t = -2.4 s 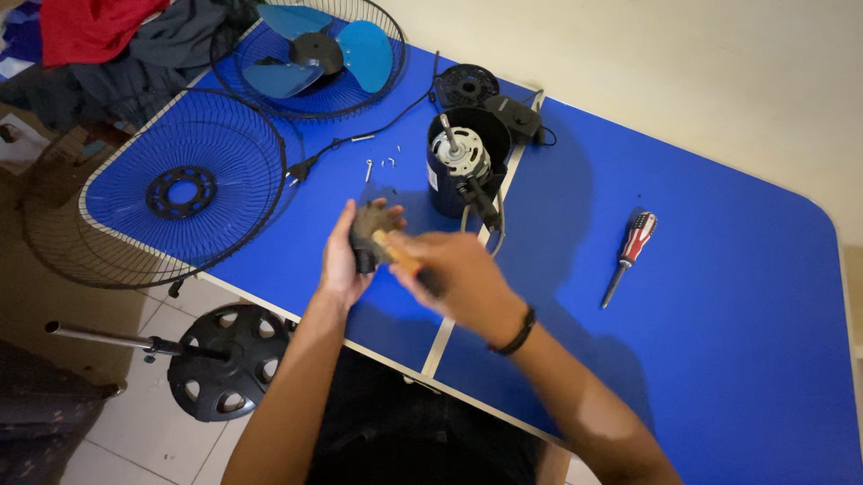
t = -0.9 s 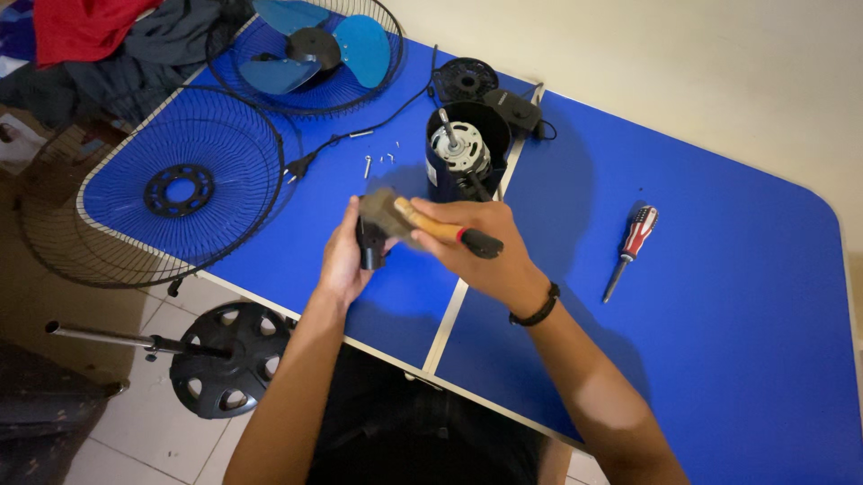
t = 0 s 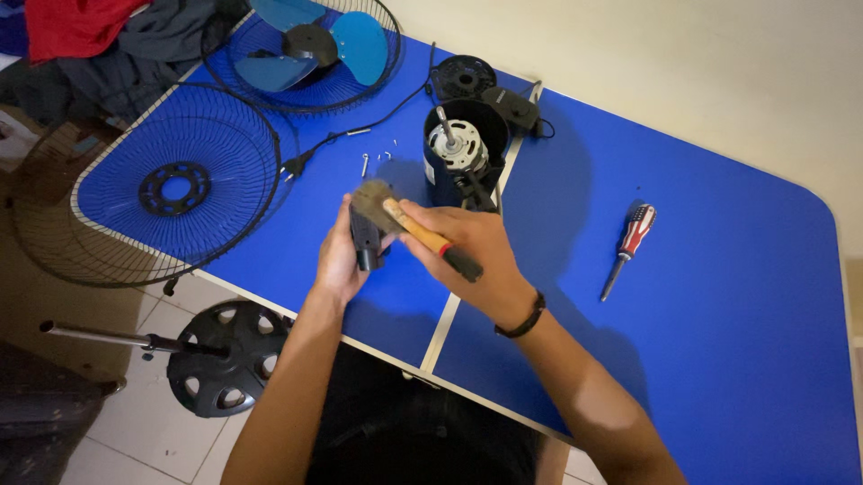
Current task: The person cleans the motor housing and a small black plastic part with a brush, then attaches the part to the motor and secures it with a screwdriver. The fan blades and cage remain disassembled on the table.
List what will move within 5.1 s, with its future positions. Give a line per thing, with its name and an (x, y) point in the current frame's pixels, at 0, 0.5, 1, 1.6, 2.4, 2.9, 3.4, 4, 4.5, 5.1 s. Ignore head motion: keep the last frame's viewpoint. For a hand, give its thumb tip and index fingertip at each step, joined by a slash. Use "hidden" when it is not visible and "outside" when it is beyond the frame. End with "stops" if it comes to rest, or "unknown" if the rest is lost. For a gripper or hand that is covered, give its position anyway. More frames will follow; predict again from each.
wooden-handled paintbrush: (409, 225) (412, 273) (425, 266) (429, 277) (408, 279) stops
black plastic neck joint: (365, 236) (362, 228) (369, 231) (357, 215) (352, 217) (356, 220) (358, 222) stops
left hand: (343, 201)/(375, 200) (335, 203)/(373, 207) (358, 217)/(371, 204) (385, 215)/(358, 184) (374, 217)/(353, 196) (376, 219)/(355, 201) (381, 223)/(360, 205) (387, 226)/(368, 191) (391, 226)/(373, 203) (389, 229)/(370, 203)
right hand: (402, 240)/(400, 204) (408, 287)/(405, 265) (413, 258)/(446, 266) (420, 260)/(440, 255) (396, 187)/(399, 190) (395, 192)/(396, 193) (382, 185)/(392, 184) (374, 209)/(373, 201) (377, 212)/(375, 203) (378, 219)/(378, 210)

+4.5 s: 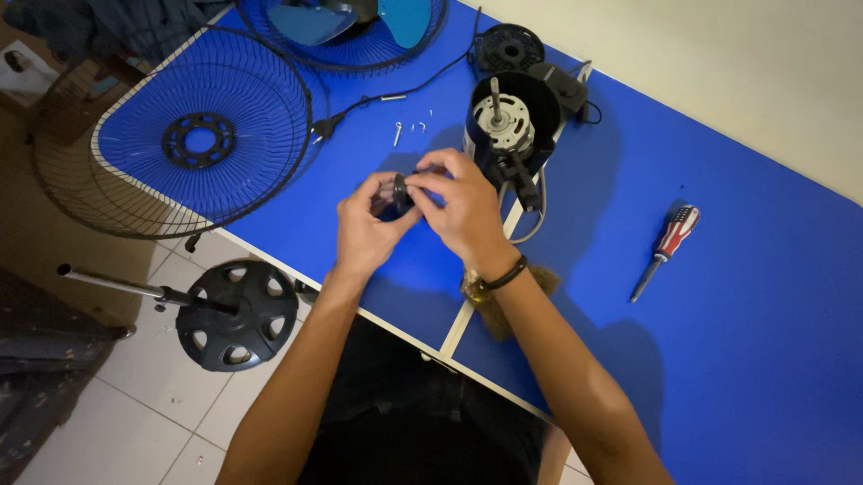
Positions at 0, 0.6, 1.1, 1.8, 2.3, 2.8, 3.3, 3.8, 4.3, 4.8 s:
black plastic neck joint: (398, 195) (394, 194) (362, 196) (376, 204) (379, 202) (381, 200) (389, 205) (396, 207) stops
left hand: (421, 204)/(405, 178) (419, 207)/(402, 178) (397, 191)/(365, 183) (404, 194)/(383, 193) (409, 195)/(383, 193) (407, 204)/(383, 171) (414, 210)/(396, 165) (414, 214)/(398, 178) stops
right hand: (411, 189)/(409, 179) (411, 197)/(412, 187) (416, 181)/(414, 184) (412, 189)/(408, 197) (413, 185)/(411, 187) (392, 212)/(391, 203) (400, 209)/(401, 197) (407, 207)/(407, 197) stops

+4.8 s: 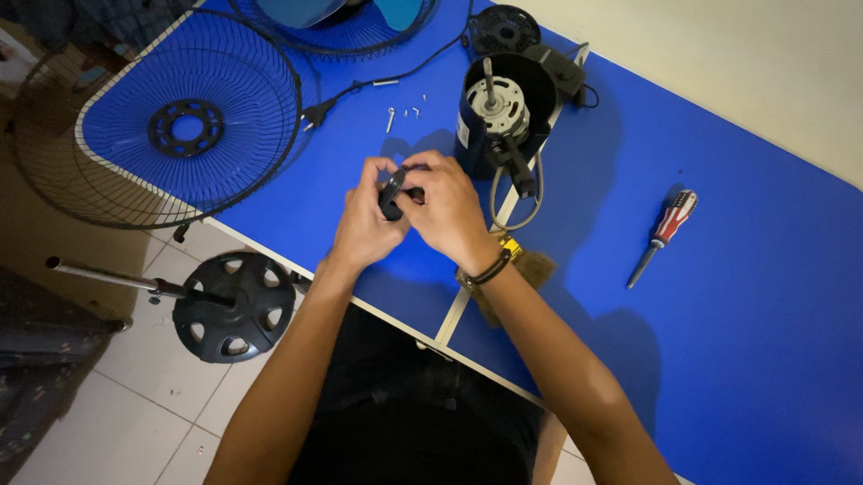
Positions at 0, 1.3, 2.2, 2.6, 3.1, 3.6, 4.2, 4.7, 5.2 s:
right hand: (399, 198)/(402, 189) (394, 212)/(393, 194) (405, 205)/(400, 183) (401, 204)/(393, 185) (393, 200)/(393, 182) (393, 204)/(397, 176) (476, 123)/(485, 111) (513, 89)/(543, 51) (481, 80)/(502, 61)

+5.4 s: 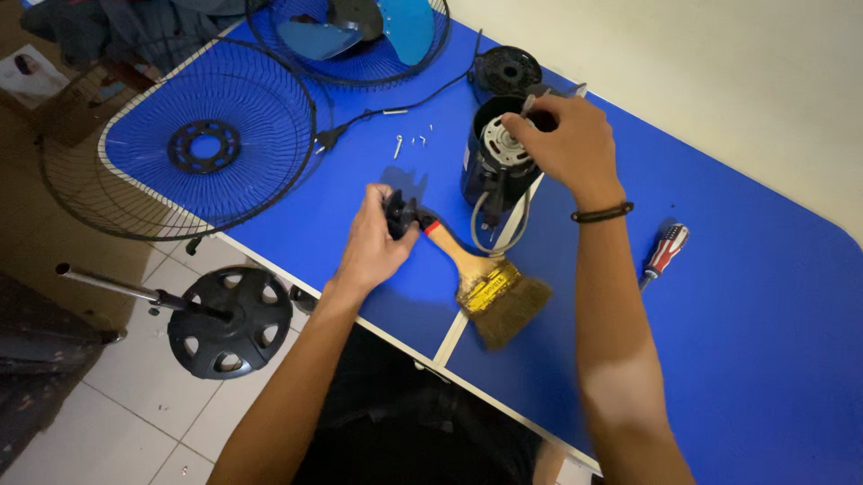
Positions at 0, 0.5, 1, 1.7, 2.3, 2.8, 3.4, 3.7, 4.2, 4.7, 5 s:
black plastic neck joint: (399, 214) (403, 204) (407, 208) (414, 201) (409, 206) (411, 210) (417, 219) (424, 218) (428, 217) (434, 211) (437, 208)
left hand: (415, 222)/(391, 196) (418, 222)/(402, 193) (420, 227)/(402, 196) (421, 223)/(414, 190) (412, 226)/(406, 191) (415, 227)/(410, 188) (426, 236)/(418, 198) (431, 231)/(421, 200) (437, 231)/(421, 204) (440, 226)/(425, 192) (449, 221)/(433, 184)
right hand: (507, 121)/(527, 116) (515, 126)/(551, 146) (498, 151)/(524, 93) (499, 105)/(509, 101) (513, 92)/(521, 109) (520, 92)/(525, 116) (523, 92)/(526, 114) (523, 93)/(524, 112) (522, 94)/(525, 108) (521, 94)/(525, 116) (521, 95)/(526, 117)

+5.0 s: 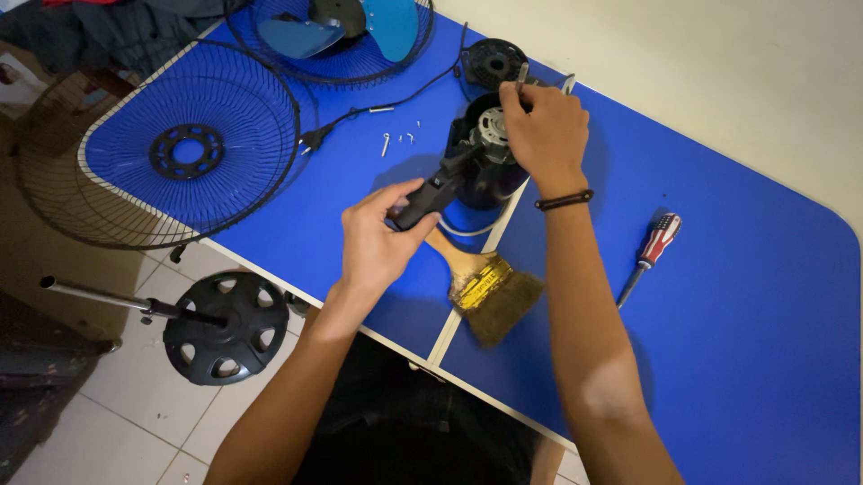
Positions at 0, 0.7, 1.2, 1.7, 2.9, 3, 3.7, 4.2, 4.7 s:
black plastic neck joint: (423, 202) (421, 193) (415, 191) (418, 189) (425, 184) (426, 182) (424, 185) (423, 188) (418, 195)
fan motor in black housing: (488, 148) (488, 149) (486, 149) (486, 149) (483, 148) (483, 145) (491, 131) (494, 125) (489, 124)
left hand: (436, 215)/(418, 178) (433, 200)/(417, 170) (424, 199)/(411, 168) (432, 203)/(419, 170) (438, 194)/(436, 147) (438, 192)/(436, 145) (434, 195)/(427, 148) (433, 195)/(429, 151) (432, 198)/(427, 171)
right hand: (505, 83)/(511, 106) (503, 86)/(508, 99) (499, 91)/(510, 91) (498, 91)/(511, 92) (494, 84)/(514, 91) (498, 66)/(535, 53) (384, 109)/(376, 107) (384, 86)/(376, 88) (381, 107)/(380, 106)

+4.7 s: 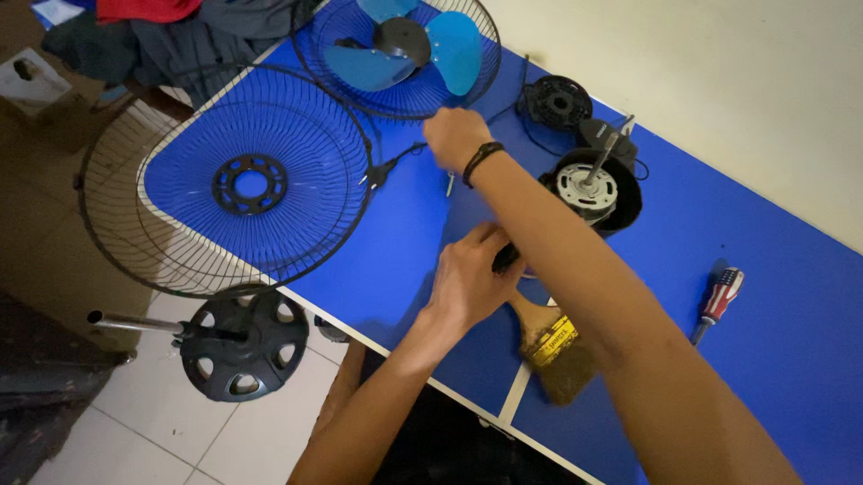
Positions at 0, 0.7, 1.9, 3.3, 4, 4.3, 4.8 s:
fan motor in black housing: (591, 194) (587, 199) (587, 204) stops
plain metal pin: (441, 143) (441, 143) hidden (522, 242) (518, 242) stops
left hand: (520, 259)/(519, 232) (522, 256)/(517, 231) (513, 268)/(511, 252) (530, 260)/(529, 216) (525, 260)/(527, 216) stops
right hand: (444, 143)/(441, 142) (430, 155)/(425, 150) (420, 193)/(410, 178) (551, 265)/(559, 256) (543, 263)/(552, 256) (544, 261)/(551, 252) (537, 255)/(545, 247)

